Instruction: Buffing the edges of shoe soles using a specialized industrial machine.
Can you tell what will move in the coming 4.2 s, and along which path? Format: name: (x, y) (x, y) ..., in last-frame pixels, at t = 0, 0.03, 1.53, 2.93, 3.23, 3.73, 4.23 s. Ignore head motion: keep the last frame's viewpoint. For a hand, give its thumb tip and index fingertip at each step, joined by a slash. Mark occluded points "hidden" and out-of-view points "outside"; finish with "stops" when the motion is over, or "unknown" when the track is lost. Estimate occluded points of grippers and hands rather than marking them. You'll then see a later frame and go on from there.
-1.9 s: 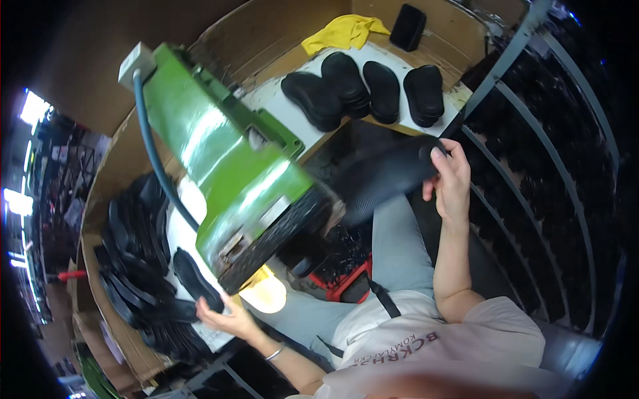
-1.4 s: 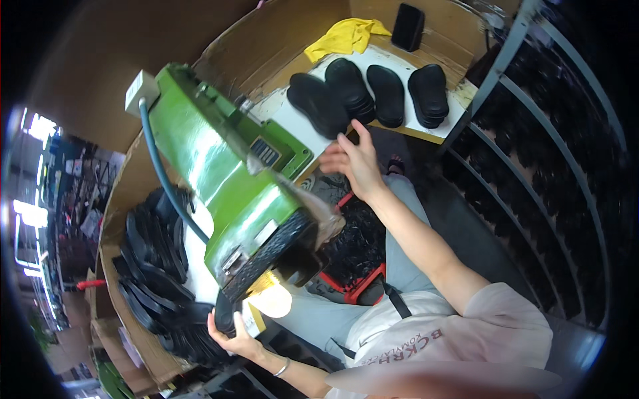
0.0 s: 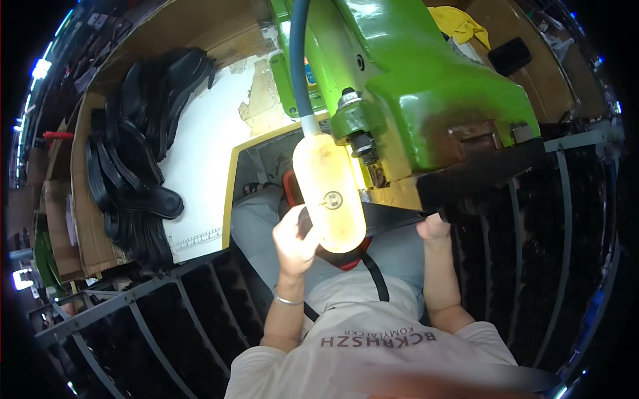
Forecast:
black shoe sole: (377, 216) (376, 218) (305, 235) hidden hidden hidden hidden
black shoe sole: (147, 198) (147, 198) (147, 198) (261, 234) (355, 253) (386, 234) (389, 212)
left hand: (325, 225)/(318, 207) (319, 229)/(313, 212) (296, 235)/(286, 227) (232, 227)/(212, 218) (345, 224)/(330, 205) (370, 209)/(367, 204) (356, 218)/(354, 201)
right hand: (419, 197)/(425, 166) (411, 199)/(417, 166) (373, 204)/(378, 186) (361, 218)/(359, 195) (373, 263)/(368, 245) (398, 263)/(398, 236) (447, 177)/(452, 152)

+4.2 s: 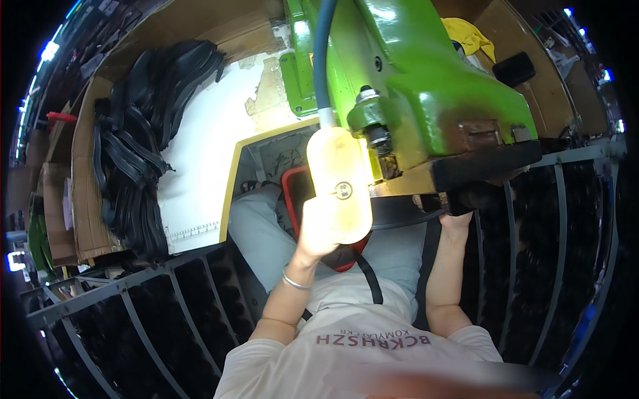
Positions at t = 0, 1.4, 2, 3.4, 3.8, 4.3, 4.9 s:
black shoe sole: (391, 211) (387, 216) (364, 233) (475, 93) (467, 89) hidden hidden
black shoe sole: (132, 156) (132, 156) (132, 156) (131, 154) (117, 165) (181, 247) (374, 238)
left hand: (358, 217)/(356, 200) (347, 218)/(341, 201) (352, 256)/(344, 234) (145, 164)/(131, 174) (134, 167)/(133, 174) (230, 257)/(203, 244) (376, 228)/(376, 212)
right hand: (448, 183)/(454, 159) (444, 190)/(442, 180) (366, 204)/(378, 170) (469, 119)/(481, 108) (466, 118)/(473, 115) (348, 235)/(337, 213) (380, 265)/(385, 246)

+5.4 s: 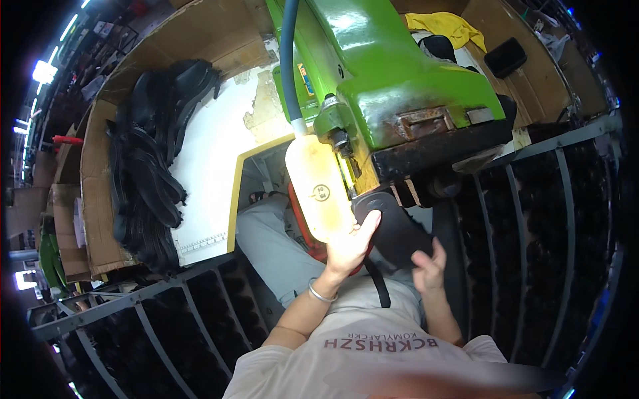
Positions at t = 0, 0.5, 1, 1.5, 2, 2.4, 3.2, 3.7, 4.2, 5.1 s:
black shoe sole: (394, 229) (377, 209) (334, 240) (387, 229) (370, 218) (353, 236) (499, 113) hidden hidden hidden
black shoe sole: (153, 191) (153, 191) (153, 191) (153, 191) (153, 191) (153, 191) (150, 181) (213, 217) (362, 248) (384, 216)
left hand: (370, 216)/(367, 212) (335, 217)/(330, 202) (324, 252)/(320, 238) (366, 208)/(362, 200) (325, 223)/(316, 208) (346, 257)/(335, 254) (170, 212)/(153, 214) (220, 260)/(210, 249) (355, 241)/(338, 203) (348, 214)/(342, 200)
right hand: (415, 254)/(419, 232) (426, 183)/(434, 158) (381, 197)/(384, 176) (400, 264)/(399, 244) (405, 187)/(411, 169) (359, 202)/(383, 163) (479, 118)/(485, 122) (362, 207)/(345, 209) (373, 267)/(368, 250) (428, 204)/(435, 182)

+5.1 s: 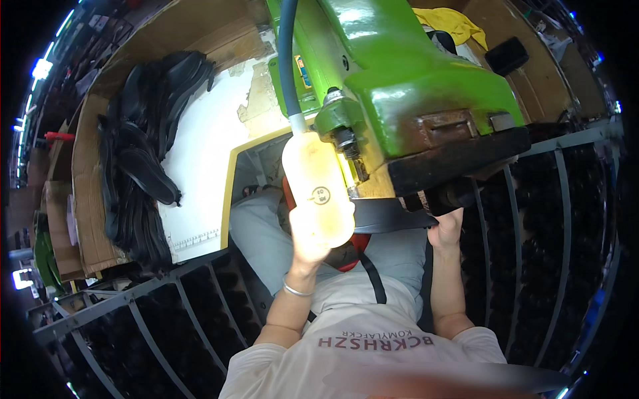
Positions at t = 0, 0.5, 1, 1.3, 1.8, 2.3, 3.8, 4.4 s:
black shoe sole: (384, 214) (396, 207) (380, 212) (360, 223) (382, 240) (379, 214) hidden hidden
black shoe sole: (148, 175) (148, 175) (148, 175) (148, 175) (148, 175) (148, 175) (187, 209) (373, 237)
left hand: (346, 212)/(341, 197) (368, 220)/(357, 202) (326, 216)/(319, 207) (324, 249)/(317, 236) (364, 214)/(356, 197) (325, 208)/(324, 191) (192, 242)/(173, 237) (372, 227)/(369, 218)
right hand: (428, 203)/(436, 181) (441, 191)/(449, 170) (422, 192)/(427, 166) (377, 204)/(382, 175) (396, 264)/(395, 245) (428, 180)/(430, 156) (432, 175)/(433, 168) (371, 267)/(371, 246)

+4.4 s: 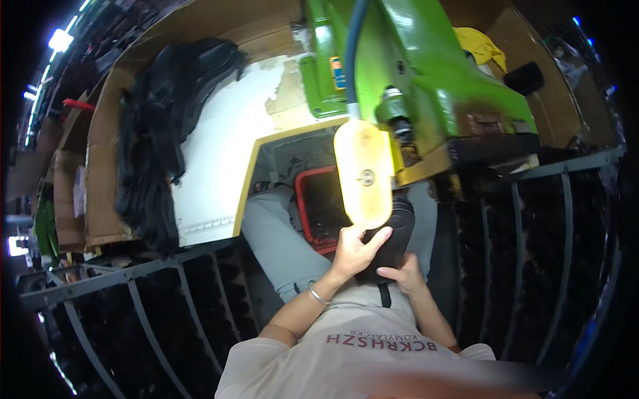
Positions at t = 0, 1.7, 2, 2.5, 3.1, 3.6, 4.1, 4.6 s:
black shoe sole: (389, 237) (408, 204) (364, 222) (391, 227) (399, 213) (387, 210) (399, 211) (381, 226)
left hand: (389, 228)/(387, 219) (377, 213)/(370, 193) (325, 217)/(321, 203) (392, 206)/(388, 197) (361, 215)/(350, 192) (333, 230)/(326, 223) (356, 213)/(354, 200) (366, 251)/(362, 241)
right hand: (381, 269)/(383, 249) (456, 174)/(463, 153) (418, 195)/(428, 168) (394, 210)/(410, 191) (447, 198)/(446, 189) (401, 200)/(406, 186) (443, 182)/(442, 177) (386, 198)/(401, 172)

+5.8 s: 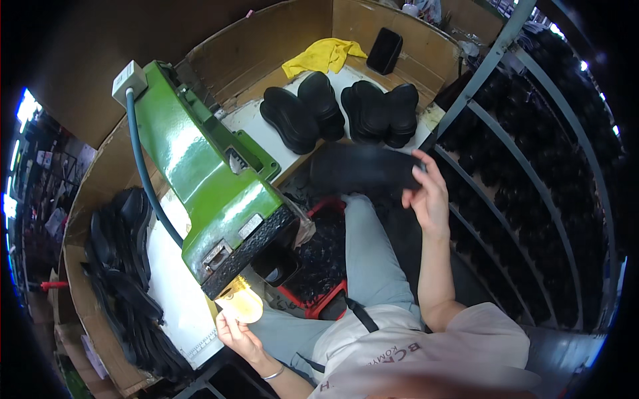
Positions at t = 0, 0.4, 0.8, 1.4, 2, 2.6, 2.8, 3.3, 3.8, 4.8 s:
black shoe sole: (365, 170) (357, 110) hidden hidden hidden hidden hidden hidden hidden hidden
black shoe sole: (130, 294) (128, 294) (127, 294) (273, 322) (316, 287) (298, 274) (276, 291) (303, 290) (305, 274) (296, 277)
left hand: (223, 315)/(227, 307) (207, 312)/(199, 311) (156, 292)/(140, 305) (280, 318)/(257, 304) (317, 259)/(314, 259) (295, 279)/(281, 265) (270, 300)/(260, 288) (315, 269)/(309, 263) (297, 281)/(284, 273) (301, 291)/(290, 289)
right hand: (411, 172)/(407, 154) (364, 124)/(375, 115) (331, 219)/(327, 212) (330, 295)/(321, 287) (353, 302)/(345, 283) (352, 209)/(344, 184) (330, 233)/(323, 210) (315, 266)/(316, 234) (360, 233)/(358, 224) (332, 237)/(332, 216)

